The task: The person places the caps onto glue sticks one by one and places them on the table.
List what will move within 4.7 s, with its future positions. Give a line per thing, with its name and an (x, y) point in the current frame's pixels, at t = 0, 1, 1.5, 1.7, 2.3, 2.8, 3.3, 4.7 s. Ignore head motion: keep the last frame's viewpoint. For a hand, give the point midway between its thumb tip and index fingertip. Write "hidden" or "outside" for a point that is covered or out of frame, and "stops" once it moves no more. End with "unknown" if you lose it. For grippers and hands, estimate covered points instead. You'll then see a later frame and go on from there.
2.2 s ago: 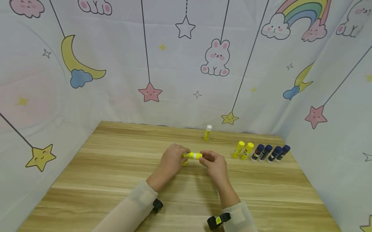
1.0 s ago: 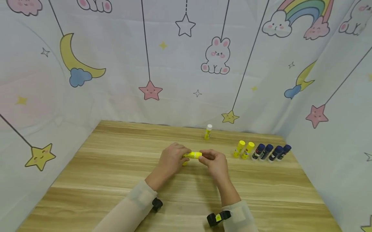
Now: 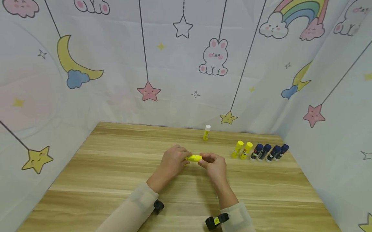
yellow glue stick: (191, 158) (192, 158) (195, 155) (203, 153) (226, 151) (228, 151) (227, 151) (231, 150)
yellow glue stick cap: (199, 158) (200, 157) (206, 153) (213, 150) (228, 143) (230, 144) stops
left hand: (188, 158) (189, 158) (186, 157) (184, 156) (176, 153) (172, 150) (174, 147) (181, 156)
right hand: (196, 157) (196, 155) (203, 151) (209, 148) (224, 141) (225, 142) (225, 142) (204, 141)

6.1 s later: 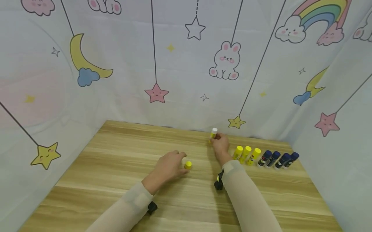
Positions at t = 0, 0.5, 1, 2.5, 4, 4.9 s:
yellow glue stick: (213, 135) (213, 136) (212, 138) (213, 145) (214, 154) (215, 160)
yellow glue stick cap: (188, 166) (188, 166) (188, 164) (189, 163) (186, 157) (187, 156)
left hand: (184, 163) (183, 163) (186, 163) (187, 164) (184, 156) (184, 155)
right hand: (209, 136) (210, 135) (208, 137) (208, 144) (209, 154) (213, 160)

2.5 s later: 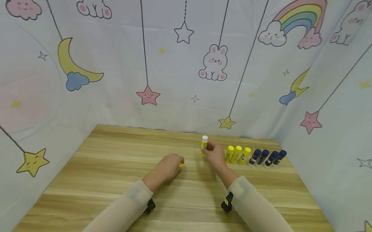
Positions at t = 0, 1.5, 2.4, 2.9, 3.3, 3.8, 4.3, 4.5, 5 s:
yellow glue stick: (204, 145) (205, 154) (207, 160) (203, 161) (199, 162) stops
yellow glue stick cap: (181, 164) (178, 158) (179, 157) (182, 159) (185, 160) (187, 161) stops
left hand: (180, 165) (176, 157) (176, 156) (178, 157) (181, 159) (183, 159) stops
right hand: (200, 145) (201, 155) (205, 160) (202, 162) (198, 163) stops

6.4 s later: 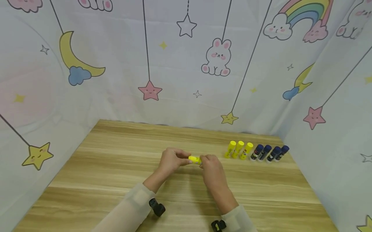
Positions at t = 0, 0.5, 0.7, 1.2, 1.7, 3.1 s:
yellow glue stick: (198, 160) (198, 160) (198, 160) (196, 159) (200, 157) (219, 151)
yellow glue stick cap: (192, 159) (193, 158) (192, 157) (193, 155) (196, 153) (220, 143)
left hand: (188, 157) (189, 157) (189, 156) (192, 155) (194, 153) (173, 145)
right hand: (197, 160) (198, 160) (198, 159) (191, 156) (192, 153) (216, 141)

